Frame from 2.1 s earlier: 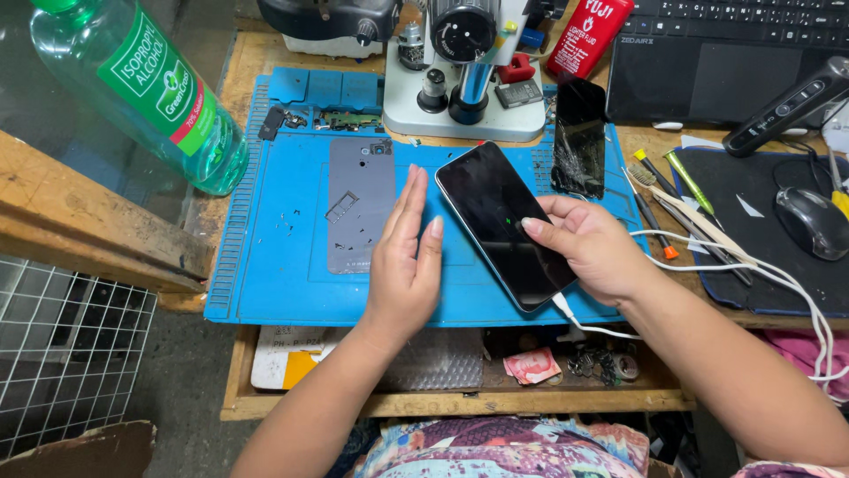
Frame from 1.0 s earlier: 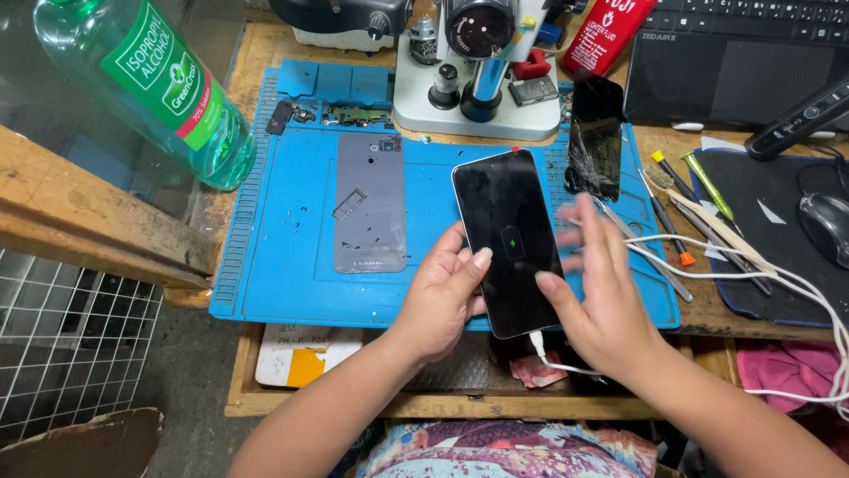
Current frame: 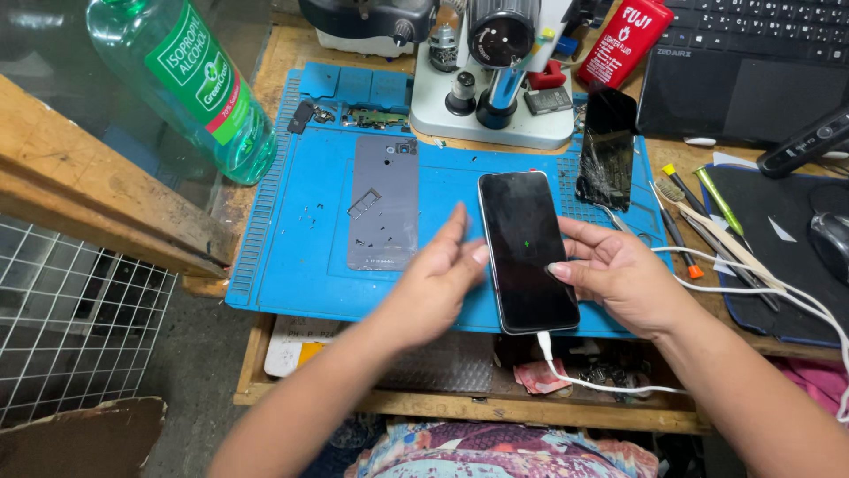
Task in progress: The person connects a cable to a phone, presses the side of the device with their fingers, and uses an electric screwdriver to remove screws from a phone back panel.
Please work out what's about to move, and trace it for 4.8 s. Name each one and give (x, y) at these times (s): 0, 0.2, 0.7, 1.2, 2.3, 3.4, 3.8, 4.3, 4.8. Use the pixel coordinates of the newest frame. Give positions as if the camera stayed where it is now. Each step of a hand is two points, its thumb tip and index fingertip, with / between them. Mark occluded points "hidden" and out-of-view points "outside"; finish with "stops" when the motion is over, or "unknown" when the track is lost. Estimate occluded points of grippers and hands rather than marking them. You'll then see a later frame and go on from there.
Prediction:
gray phone back panel: (385, 203) (385, 203) (385, 203) (385, 203) (372, 233) (379, 190) (440, 194) (394, 189) (482, 216)
small SIM card tray: (363, 203) (363, 203) (363, 203) (363, 203) hidden (359, 191) (360, 189) (350, 154) (396, 204)
left hand: (477, 246)/(466, 203) (371, 190)/(365, 172) (382, 205)/(375, 194) (403, 266)/(405, 241) (326, 238)/(326, 227) (350, 228)/(353, 207) (350, 222)/(350, 203) (340, 206)/(344, 174) (380, 237)/(391, 216)
right hand: (557, 272)/(539, 225) (554, 266)/(543, 217) (531, 266)/(537, 226) (493, 232)/(500, 215) (344, 216)/(340, 204) (389, 168)/(398, 165) (445, 165)/(440, 149) (407, 163)/(405, 140) (512, 203)/(513, 168)

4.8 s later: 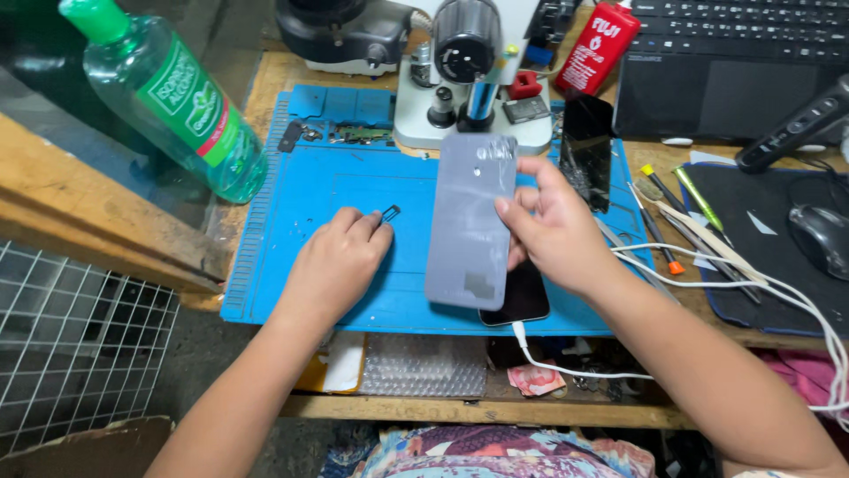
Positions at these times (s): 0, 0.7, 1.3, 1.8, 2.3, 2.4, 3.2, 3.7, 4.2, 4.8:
gray phone back panel: (471, 220) (471, 272) (438, 262) (444, 271) (443, 275) (445, 277) (439, 318) stops
black electric screwdriver: (796, 129) (824, 121) (811, 167) (600, 293) (583, 297) (580, 295) (590, 294) (570, 325) (564, 319) (563, 319)
left hand: (374, 245)/(383, 225) (449, 243)/(473, 235) (415, 241)/(440, 229) (426, 253)/(451, 244) (427, 256)/(453, 244) (429, 258)/(454, 247) (447, 274)/(463, 231) stops
right hand: (499, 206)/(498, 173) (794, 122)/outside (836, 122)/(799, 143) (610, 303)/(606, 239) (587, 310)/(577, 261) (594, 308)/(578, 259) (608, 307)/(609, 258) (580, 345)/(566, 300) (583, 340)/(566, 296) (584, 338)/(566, 295)

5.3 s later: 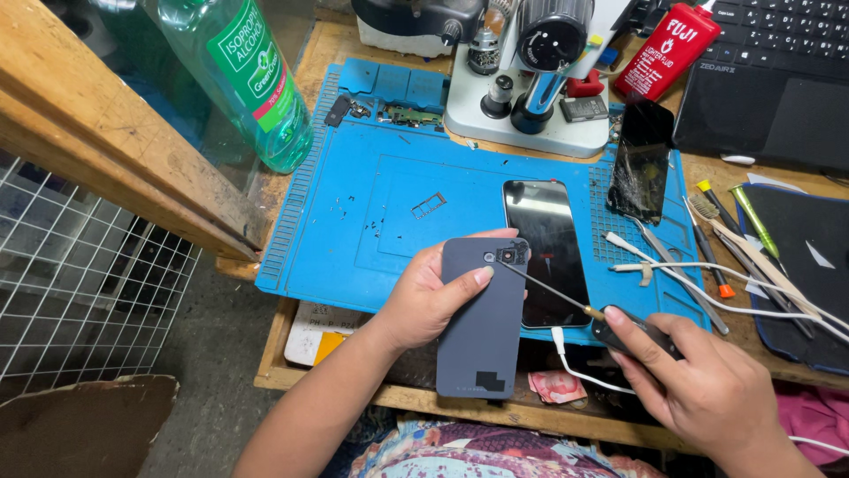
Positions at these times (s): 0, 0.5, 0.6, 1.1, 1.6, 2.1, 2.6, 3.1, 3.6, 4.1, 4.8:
gray phone back panel: (482, 317) (483, 318) (481, 319) (483, 319) (480, 317) (480, 320) (480, 315) (476, 324) (477, 322) (462, 345) (477, 315)
black electric screwdriver: (641, 340) (644, 338) (644, 336) (638, 345) (645, 349) (614, 410) (591, 410) (630, 380) (641, 338) (617, 369) (644, 366)
left hand: (491, 274)/(513, 235) (492, 275)/(513, 234) (493, 276)/(514, 234) (493, 275)/(514, 235) (494, 275)/(515, 239) (487, 264)/(508, 238) (483, 260)/(504, 236) (488, 267)/(507, 238) (489, 264)/(506, 237) (474, 275)/(501, 255) (488, 268)/(499, 222)
right hand: (619, 357)/(608, 312) (622, 352)/(613, 305) (623, 350)/(615, 303) (618, 355)/(622, 299) (630, 370)/(628, 305) (619, 381)/(571, 329) (596, 379)/(556, 320) (618, 386)/(608, 311) (619, 349)/(615, 297) (605, 383)/(602, 313) (623, 384)/(625, 318)

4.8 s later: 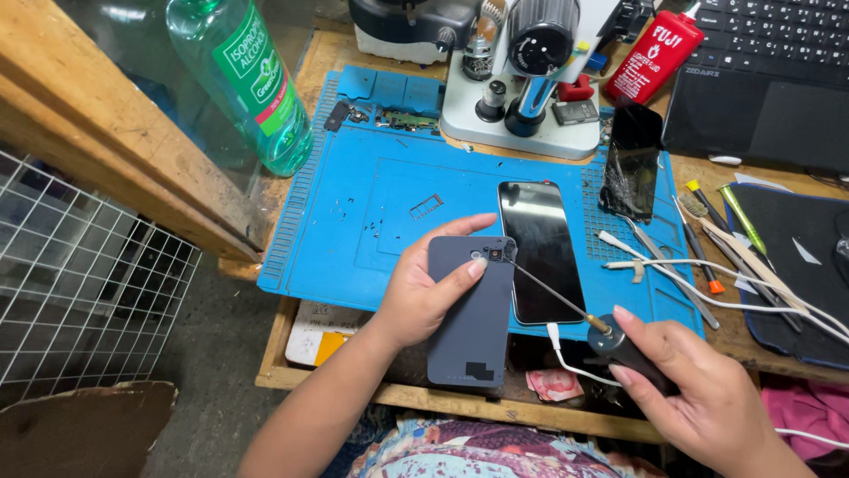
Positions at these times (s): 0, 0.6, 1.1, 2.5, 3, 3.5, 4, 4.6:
gray phone back panel: (472, 312) (470, 310) (469, 312) (463, 345) (542, 422) (574, 438) (579, 445) (581, 450)
black electric screwdriver: (637, 360) (631, 340) (629, 337) (633, 396) (541, 311) (590, 319) (611, 282) (619, 284)
left hand: (481, 266)/(492, 221) (481, 266)/(499, 247) (479, 267)/(496, 255) (480, 293)/(488, 280) (553, 373)/(565, 384) (589, 389)/(595, 402) (597, 401)/(603, 410) (603, 411)/(606, 415)
right hand: (617, 378)/(618, 313) (613, 359)/(600, 309) (615, 355)/(598, 306) (645, 390)/(609, 331) (609, 369)/(593, 363) (610, 295)/(591, 287) (622, 298)/(602, 297) (628, 293)/(609, 295)

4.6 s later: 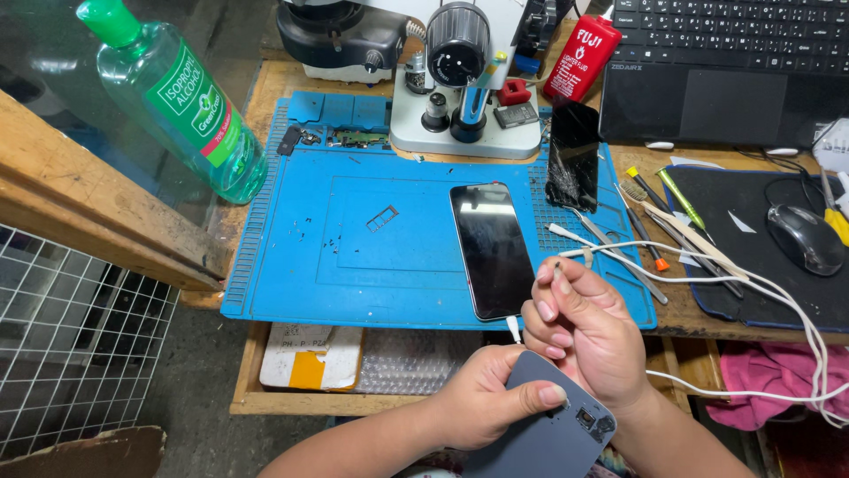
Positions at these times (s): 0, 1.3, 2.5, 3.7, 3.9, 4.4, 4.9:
gray phone back panel: (539, 434) (543, 440) (551, 443) (525, 423) (512, 433) (395, 354) (465, 319)
black electric screwdriver: (556, 270) (563, 271) (555, 327) (498, 298) (453, 305) (597, 400) (557, 418)
left hand: (555, 393)/(560, 397) (560, 401)/(566, 407) (563, 404)/(567, 410) (511, 363)/(529, 364) (482, 380)/(508, 380) (305, 321)/(316, 284) (396, 309)/(387, 288)
right hand: (563, 277)/(547, 281) (571, 280)/(554, 286) (609, 208)/(612, 219) (529, 411)/(524, 344) (506, 439)/(507, 339) (644, 383)/(589, 307) (577, 407)/(530, 344)

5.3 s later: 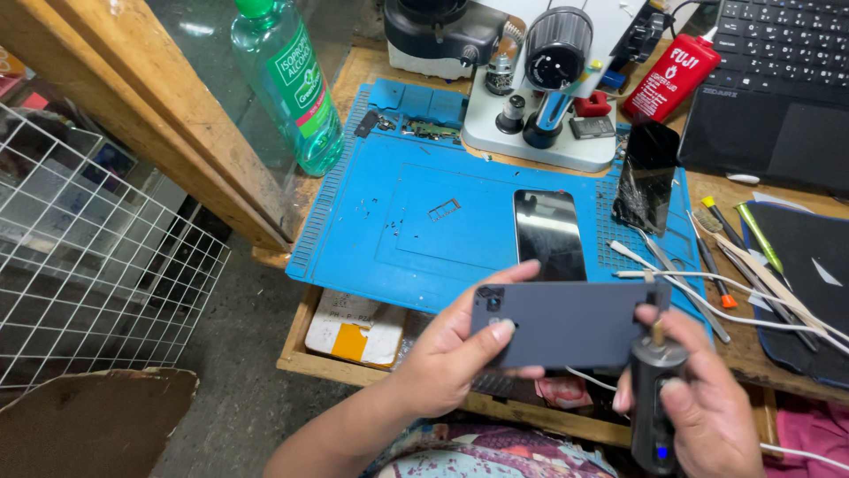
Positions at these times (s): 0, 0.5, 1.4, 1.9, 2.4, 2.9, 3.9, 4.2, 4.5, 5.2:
gray phone back panel: (568, 325) (531, 286) (548, 306) (549, 305) (552, 305) (560, 305) (562, 312) (561, 310) (561, 313) (569, 315)
black electric screwdriver: (655, 405) (643, 391) (595, 370) (594, 368) (595, 369) (597, 380) (598, 391) (596, 387) (614, 387) (603, 393)
left hand: (503, 327)/(521, 272) (487, 303)/(492, 254) (497, 319)/(517, 260) (498, 317)/(520, 262) (501, 316)/(521, 262) (502, 314)/(524, 261) (503, 318)/(526, 266) (503, 318)/(525, 267) (505, 319)/(528, 269) (505, 319)/(535, 276)
right hand: (677, 385)/(649, 311) (670, 376)/(649, 296) (586, 397)/(569, 338) (582, 393)/(569, 335) (581, 395)/(571, 337) (588, 409)/(576, 340) (594, 422)/(579, 350) (592, 414)/(581, 342) (608, 409)/(601, 338) (600, 419)/(588, 349)

